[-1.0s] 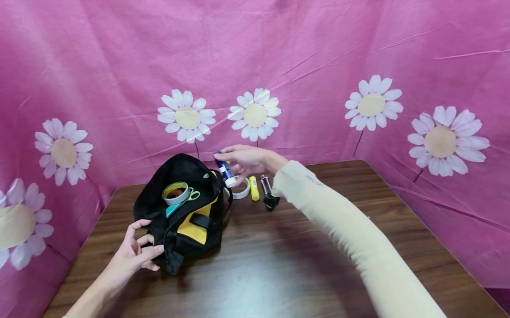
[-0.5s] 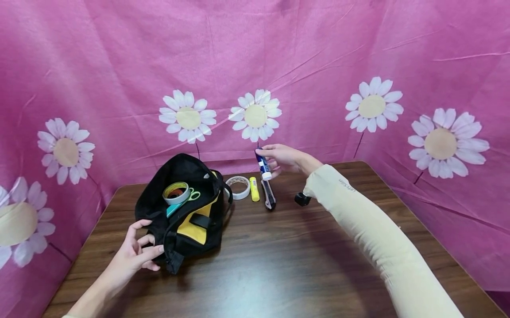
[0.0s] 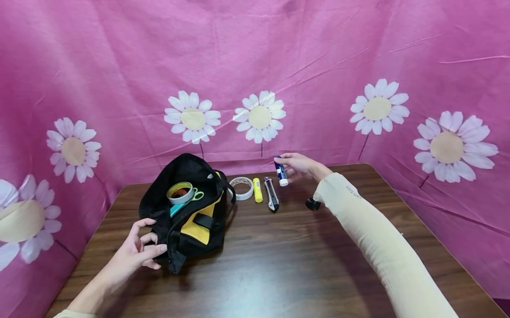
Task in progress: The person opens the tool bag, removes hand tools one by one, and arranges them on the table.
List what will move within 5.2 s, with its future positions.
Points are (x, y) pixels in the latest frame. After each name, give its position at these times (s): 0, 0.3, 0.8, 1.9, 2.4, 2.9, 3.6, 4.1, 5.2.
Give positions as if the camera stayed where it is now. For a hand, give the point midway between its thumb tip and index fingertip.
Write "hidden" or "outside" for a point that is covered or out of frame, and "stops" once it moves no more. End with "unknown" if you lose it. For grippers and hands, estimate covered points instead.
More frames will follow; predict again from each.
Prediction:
blue and white glue stick: (280, 171) (283, 176) (284, 184) (282, 190) stops
left hand: (160, 237) (161, 237) (161, 238) (161, 236) (161, 237) (162, 236) (162, 236) (161, 235) (156, 225)
right hand: (280, 160) (283, 165) (285, 172) (284, 177) (283, 178) (283, 180) (287, 178) (288, 167) (213, 155)

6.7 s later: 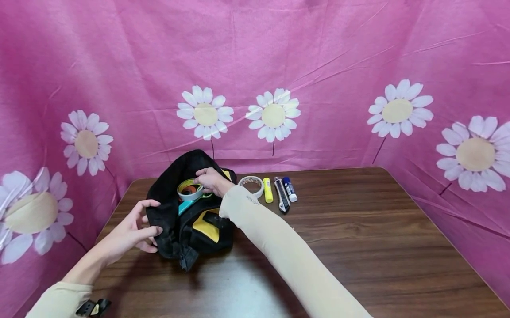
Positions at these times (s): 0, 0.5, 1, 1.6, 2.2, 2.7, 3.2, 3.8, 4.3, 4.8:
white tape roll with yellow core: (190, 189) (191, 190) (191, 199) (191, 199) (190, 201) (181, 196) (178, 190) (176, 187) (189, 182) (231, 173)
right hand: (197, 179) (201, 186) (204, 189) (202, 196) (198, 197) (190, 191) (185, 182) (183, 176) (197, 168) (241, 161)

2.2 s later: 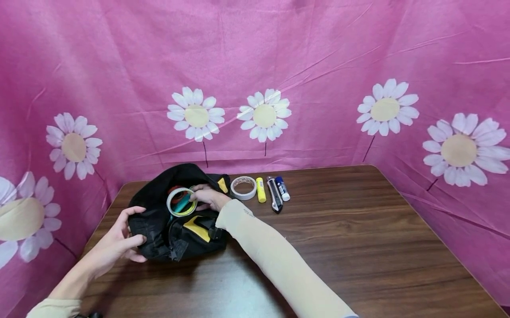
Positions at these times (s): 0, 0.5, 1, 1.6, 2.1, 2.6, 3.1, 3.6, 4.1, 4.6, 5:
white tape roll with yellow core: (182, 202) (173, 198) (170, 192) (167, 189) (180, 184) (223, 174) (261, 168) (295, 173) (303, 178) (306, 182) (305, 183)
right hand: (190, 198) (182, 193) (177, 184) (175, 178) (187, 169) (232, 161) (271, 158) (306, 164) (316, 173) (319, 177) (318, 178)

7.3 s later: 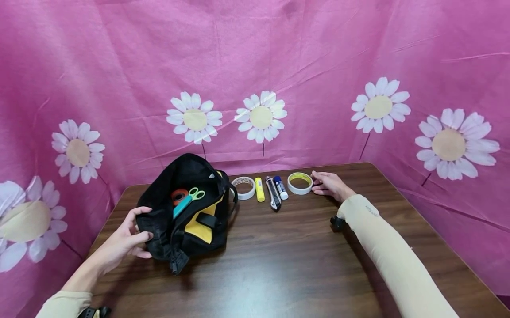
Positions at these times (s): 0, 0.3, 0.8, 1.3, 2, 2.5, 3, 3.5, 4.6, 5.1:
right hand: (318, 175) (312, 168) (285, 152) (235, 145) (192, 139) (168, 146) (160, 166) (178, 181) (189, 198) (189, 200)

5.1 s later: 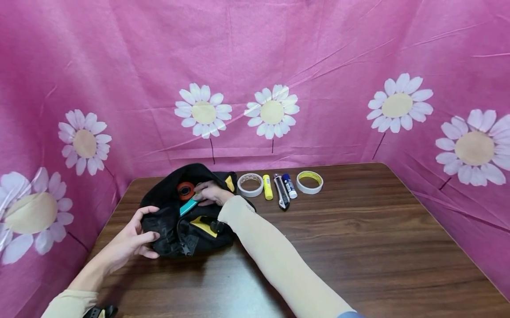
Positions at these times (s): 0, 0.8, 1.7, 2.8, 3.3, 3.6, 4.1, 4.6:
teal utility knife: (188, 207) (188, 206) (185, 203) (186, 190) (190, 176) (203, 170) (247, 158) (306, 156)
right hand: (196, 197) (195, 195) (190, 194) (179, 172) (183, 154) (197, 148) (245, 135) (307, 133)

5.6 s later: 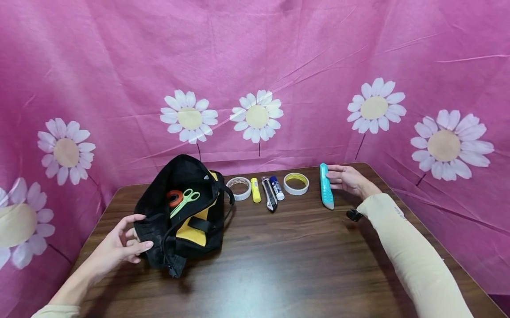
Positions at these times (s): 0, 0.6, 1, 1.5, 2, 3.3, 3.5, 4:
right hand: (333, 171) (331, 179) (330, 177) (329, 176) (329, 176) (315, 158) (293, 146) (228, 139)

